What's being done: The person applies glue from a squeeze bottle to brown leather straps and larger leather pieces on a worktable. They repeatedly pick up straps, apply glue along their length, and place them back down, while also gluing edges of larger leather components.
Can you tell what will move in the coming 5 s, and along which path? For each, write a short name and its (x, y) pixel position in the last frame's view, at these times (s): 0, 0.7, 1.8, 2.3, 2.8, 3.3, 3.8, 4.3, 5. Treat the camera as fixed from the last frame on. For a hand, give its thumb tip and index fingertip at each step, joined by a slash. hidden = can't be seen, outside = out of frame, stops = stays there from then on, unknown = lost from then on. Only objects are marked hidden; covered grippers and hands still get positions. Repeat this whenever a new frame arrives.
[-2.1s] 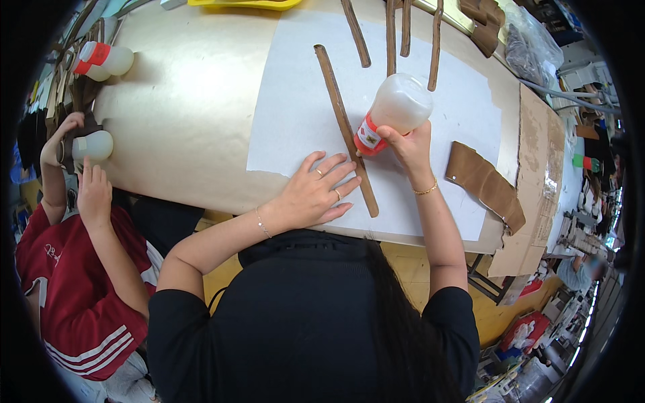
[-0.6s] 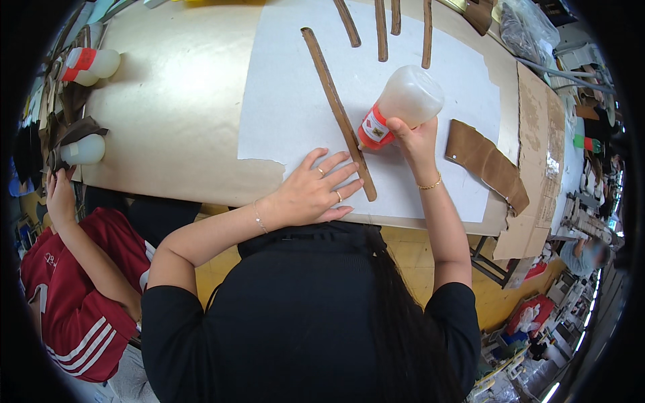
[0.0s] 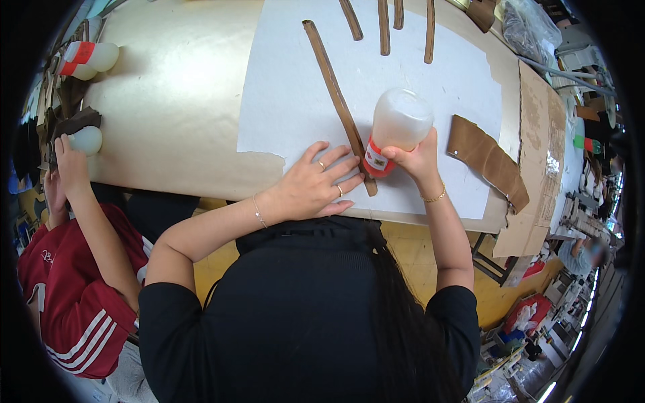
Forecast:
glue squeeze bottle with red label: (397, 129) (405, 142) (432, 168) (421, 182) (489, 167) (475, 103) (452, 91) stops
left hand: (346, 203)/(361, 177) (347, 206)/(362, 181) (349, 216)/(364, 189) (343, 203)/(365, 190) (324, 135)/(340, 117) (289, 34)/(289, 22) (290, 40)/(292, 27) stops
right hand: (379, 147)/(384, 126) (385, 160)/(392, 136) (428, 182)/(432, 155) (414, 195)/(430, 164) (512, 181)/(487, 151) (503, 111)/(463, 88) (476, 97)/(444, 76) stops

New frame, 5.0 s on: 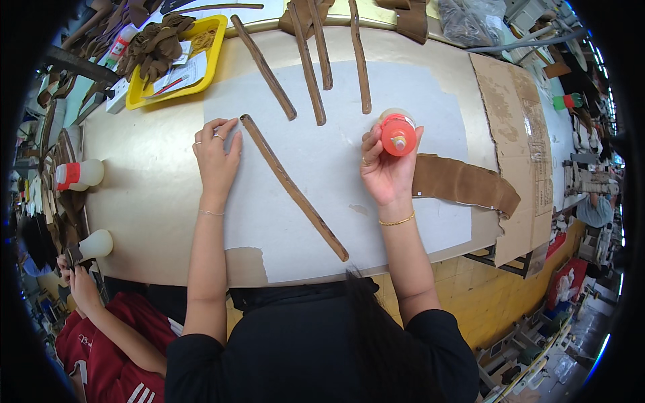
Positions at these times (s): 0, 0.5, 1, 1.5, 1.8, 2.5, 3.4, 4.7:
glue squeeze bottle with red label: (397, 133) (396, 133) (398, 134) (398, 132) (399, 131) (484, 148) (501, 183) (455, 159)
narrow brown leather strap: (292, 189) (292, 189) (292, 189) (293, 190) (294, 191) (395, 169) (377, 71) (381, 56)
left hand: (238, 135)/(236, 122) (239, 135)/(234, 125) (245, 127)/(235, 127) (249, 125)/(242, 126) (252, 121)/(246, 121) (411, 104)/(422, 84) (395, 16)/(393, 2) (172, 152)/(170, 147)
right hand: (424, 128)/(387, 119) (424, 128)/(386, 119) (423, 127)/(385, 120) (422, 124)/(389, 117) (425, 124)/(390, 116) (509, 164)/(479, 132) (518, 202)/(501, 167) (486, 168)/(445, 143)

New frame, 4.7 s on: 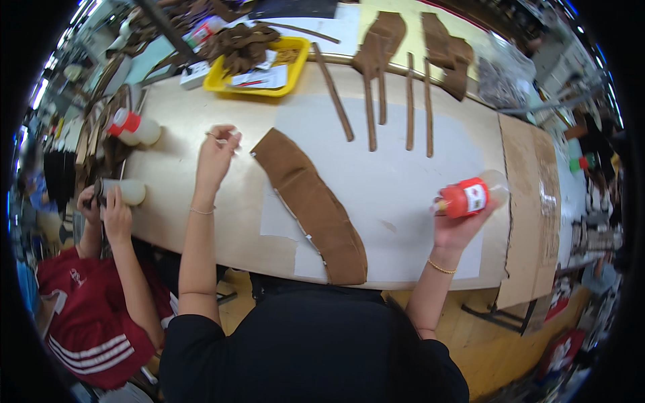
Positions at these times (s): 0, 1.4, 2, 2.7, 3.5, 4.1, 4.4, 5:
glue squeeze bottle with red label: (474, 195) (370, 92) (319, 143) (284, 138) (375, 20) (239, 96) (296, 58) (450, 64)
wide curved brown leather piece: (314, 207) (314, 199) (300, 206) (290, 215) (98, 270) (191, 277) (255, 217) (323, 189)
wide curved brown leather piece: hidden hidden hidden hidden (268, 121) (272, 194) (244, 180) (244, 180)
left hand: (240, 139)/(238, 134) (305, 180)/(305, 149) (264, 172)/(280, 161) (238, 172)/(259, 162) (74, 345)/(97, 335) (177, 342)/(177, 289) (234, 300)/(232, 258) (305, 164)/(310, 128)
right hand: (497, 204)/(467, 181) (376, 105)/(368, 89) (332, 110)/(299, 138) (296, 106)/(267, 139) outside/(314, 29) (238, 65)/(230, 90) (314, 30)/(276, 60) (493, 63)/(429, 51)

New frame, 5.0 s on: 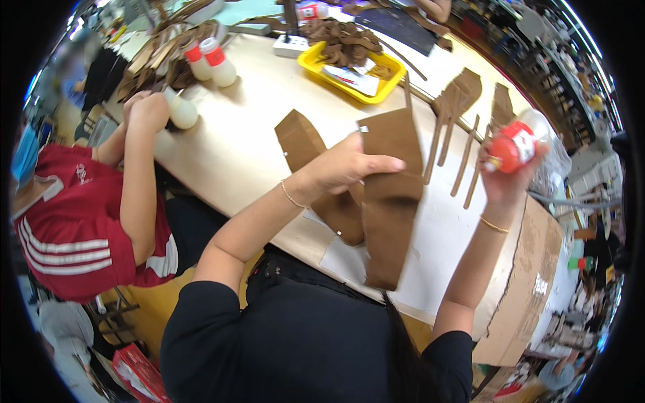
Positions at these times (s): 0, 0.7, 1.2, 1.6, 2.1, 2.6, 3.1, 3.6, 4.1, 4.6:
glue squeeze bottle with red label: (518, 142) (478, 111) (471, 125) (422, 143) (422, 149) (472, 127) (466, 119) (469, 121) (465, 118) (459, 117)
wide curved brown leather piece: (391, 196) (387, 183) (376, 181) (370, 181) (369, 182) (383, 189) stops
left hand: (404, 168)/(409, 142) (390, 207)/(396, 161) (384, 160)/(388, 151) (383, 160)/(384, 151) (379, 159)/(379, 147) (392, 207)/(391, 170) (397, 210)/(396, 172) (398, 211)/(394, 172) unknown
right hand: (547, 154)/(507, 126) (498, 117)/(478, 90) (500, 120)/(451, 114) (450, 127)/(406, 136) (453, 135)/(406, 143) (500, 134)/(473, 109) (480, 122)/(464, 102) (490, 126)/(468, 103) (489, 123)/(462, 100) (476, 120)/(451, 100)

